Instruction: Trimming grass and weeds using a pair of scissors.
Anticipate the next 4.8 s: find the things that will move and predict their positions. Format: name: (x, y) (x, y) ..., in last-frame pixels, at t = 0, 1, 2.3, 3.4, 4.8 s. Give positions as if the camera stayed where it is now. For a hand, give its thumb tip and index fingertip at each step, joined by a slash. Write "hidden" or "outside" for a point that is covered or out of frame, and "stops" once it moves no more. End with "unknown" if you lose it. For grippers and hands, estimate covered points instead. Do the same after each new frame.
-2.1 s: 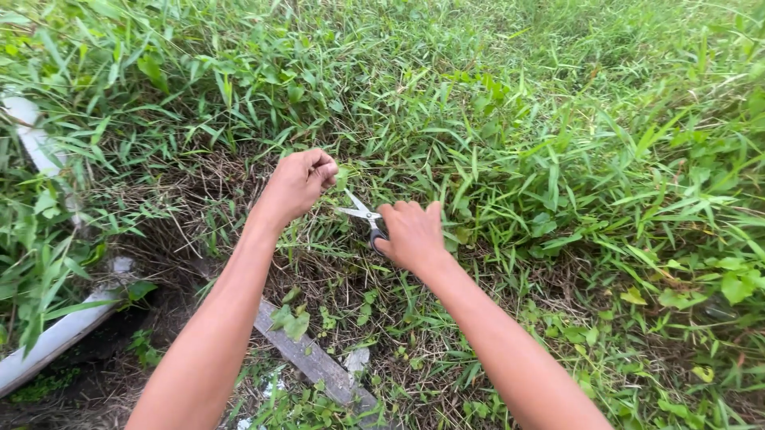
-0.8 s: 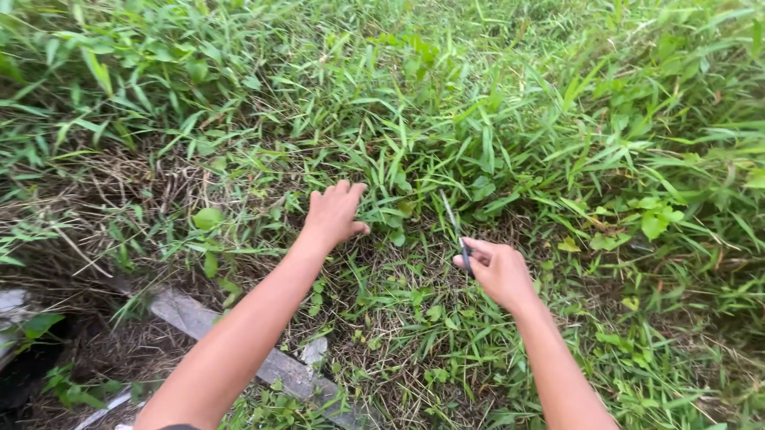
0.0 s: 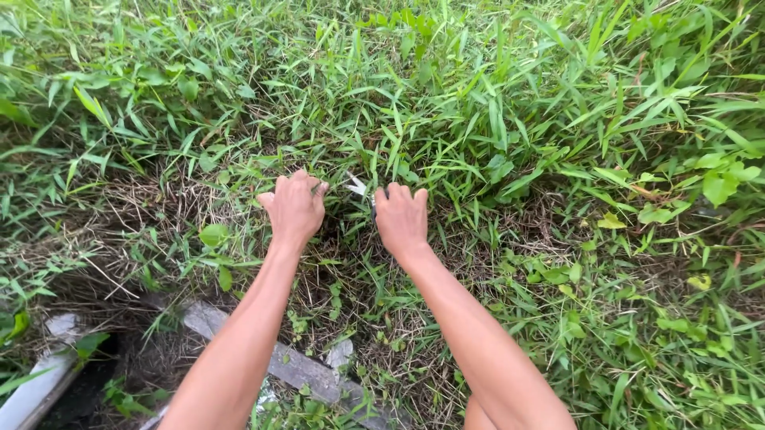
black-handled scissors: (367, 195) (376, 226) (328, 192) (387, 216) (268, 175)
left hand: (325, 186)/(320, 193) (322, 197)/(324, 201) (277, 169)/(277, 173) (290, 183)/(275, 177) (233, 159)/(243, 168)
right hand: (384, 208)/(382, 193) (393, 242)/(391, 221) (346, 204)/(340, 190) (397, 235)/(397, 214) (293, 187)/(283, 172)

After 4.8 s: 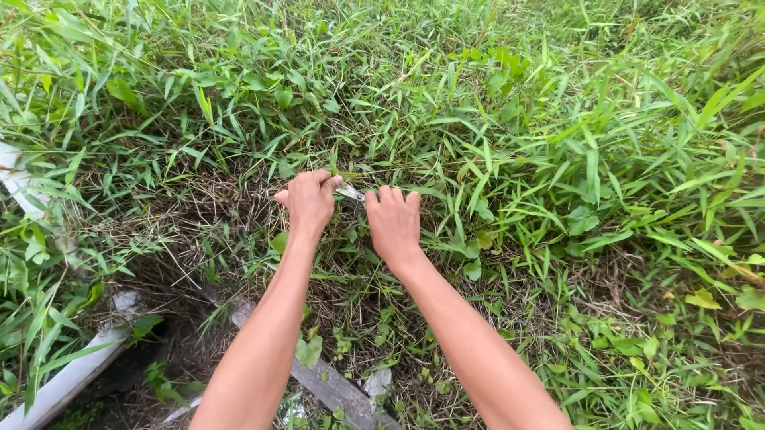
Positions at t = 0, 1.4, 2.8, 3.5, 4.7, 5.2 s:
black-handled scissors: (359, 196) (393, 260) (350, 291) (414, 293) (523, 282) (487, 266)
left hand: (332, 176)/(339, 186) (170, 250)/(149, 250) (228, 262)/(221, 265) (310, 258)/(303, 272) (453, 274)/(463, 270) (427, 233)/(427, 239)
right hand: (380, 212)/(373, 195) (403, 282)/(406, 258) (364, 313)/(362, 285) (432, 312)/(429, 293) (533, 307)/(535, 285) (502, 284)/(501, 263)

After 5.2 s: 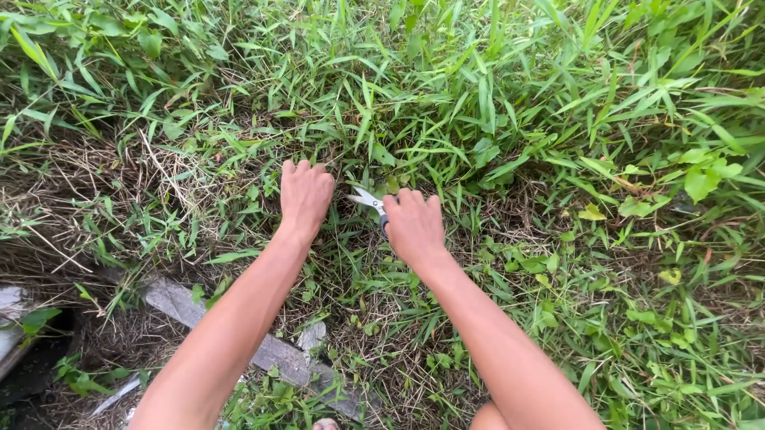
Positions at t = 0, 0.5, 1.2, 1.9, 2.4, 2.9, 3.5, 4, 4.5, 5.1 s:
black-handled scissors: (378, 205) (357, 196) (363, 207) (407, 206) (389, 180) (380, 187) (369, 210) (362, 203) (271, 277) (347, 215)
left hand: (318, 182)/(319, 187) (319, 190)/(320, 198) (305, 219)/(304, 230) (354, 160)/(354, 157) (348, 172)/(343, 177) (344, 185)/(339, 192) (347, 203)/(339, 209) (252, 185)/(259, 193) (159, 255)/(133, 264) (285, 186)/(285, 189)
right hand: (394, 221)/(391, 200) (381, 208)/(366, 191) (383, 218)/(377, 201) (415, 227)/(420, 205) (404, 196)/(403, 176) (395, 200)/(391, 189) (393, 222)/(383, 206) (375, 227)/(374, 201) (288, 286)/(284, 270) (361, 235)/(361, 210)

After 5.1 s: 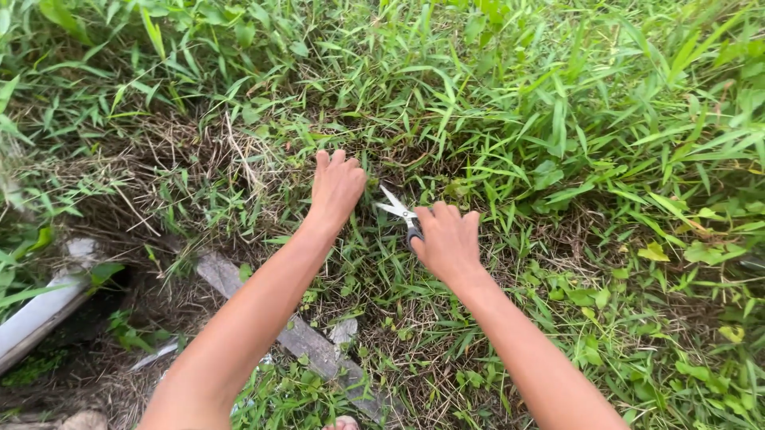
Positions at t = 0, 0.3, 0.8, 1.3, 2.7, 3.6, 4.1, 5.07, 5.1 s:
black-handled scissors: (406, 215) (391, 208) (392, 211) (380, 203) (352, 250) (378, 230) (418, 246) (388, 240) (387, 241)
left hand: (349, 179)/(348, 183) (361, 185)/(358, 188) (345, 177)/(340, 180) (348, 186)/(341, 188) (300, 245)/(293, 244) (274, 228)/(268, 224) (352, 221)/(346, 224) (327, 216)/(325, 223) (331, 216)/(328, 223)
right hand: (417, 237)/(420, 212) (405, 219)/(402, 205) (412, 220)/(404, 207) (402, 217)/(398, 208) (372, 261)/(364, 241) (389, 249)/(390, 226) (430, 262)/(430, 239) (402, 260)/(401, 233) (401, 261)/(399, 233)

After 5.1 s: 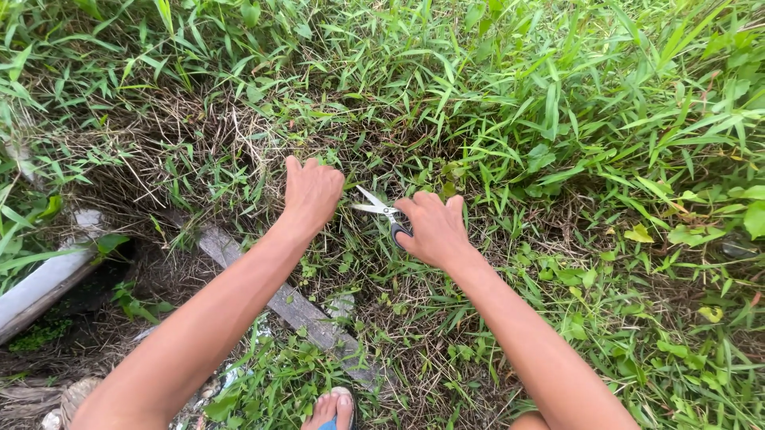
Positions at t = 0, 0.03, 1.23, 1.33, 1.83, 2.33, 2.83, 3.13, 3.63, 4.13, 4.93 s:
black-handled scissors: (388, 211) (388, 212) (402, 227) (395, 223) (377, 206) (384, 196) (464, 175) (479, 178) (553, 191) (511, 207) (464, 210)
weed sprig with yellowish leaf: hidden hidden (450, 186) (450, 186) (450, 186) (450, 186) (450, 186) (450, 186) (450, 186) (460, 169) (421, 163)
left hand: (330, 187)/(328, 194) (334, 186)/(331, 193) (346, 205)/(342, 206) (344, 203)/(341, 205) (353, 202)/(353, 208) (314, 221)/(313, 223) (371, 174)/(359, 177) (385, 186)/(374, 182) (437, 195)/(433, 165) (445, 175)/(438, 171) (413, 162)/(402, 171)
right hand: (401, 231)/(401, 206) (400, 232)/(400, 206) (420, 237)/(413, 221) (415, 233)/(406, 217) (402, 214)/(392, 208) (396, 217)/(394, 196) (461, 197)/(468, 177) (469, 189)/(475, 175) (539, 213)/(554, 191) (518, 225)/(519, 207) (476, 218)/(475, 208)

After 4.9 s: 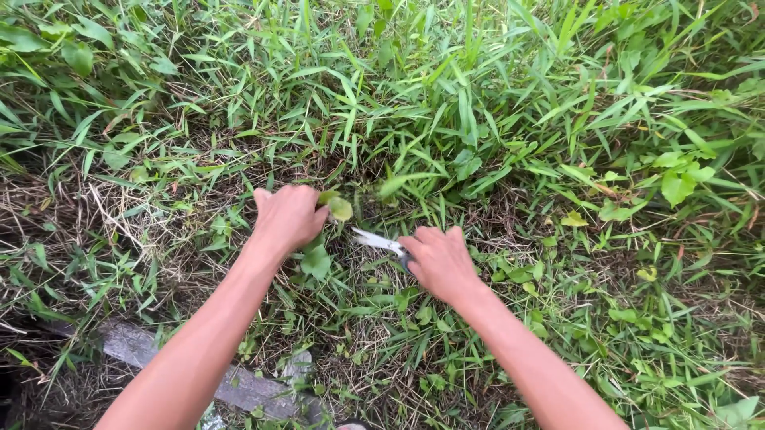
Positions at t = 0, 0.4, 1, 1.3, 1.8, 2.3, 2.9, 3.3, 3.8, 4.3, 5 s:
black-handled scissors: (394, 247) (449, 246) (455, 230) (446, 213) (444, 207) (438, 213) (409, 212) (411, 217) (401, 189) (405, 199) (409, 198)
weed sprig with yellowish leaf: (335, 209) (332, 293) hidden hidden hidden hidden hidden hidden hidden hidden hidden
left hand: (325, 209)/(315, 221) (346, 256)/(328, 234) (413, 193)/(404, 179) (415, 176)/(410, 177) (402, 162)/(402, 167) (374, 192)/(361, 173) (364, 198)/(359, 199) (366, 183)/(363, 187) (375, 154)/(378, 160) (344, 168)/(348, 169) (350, 180)/(351, 178)
right hand: (409, 253)/(404, 241) (460, 265)/(458, 244) (464, 252)/(464, 230) (452, 232)/(456, 213) (453, 228)/(454, 210) (447, 232)/(448, 211) (426, 235)/(423, 213) (423, 237)/(421, 219) (409, 211)/(414, 189) (420, 214)/(417, 201) (421, 219)/(420, 197)

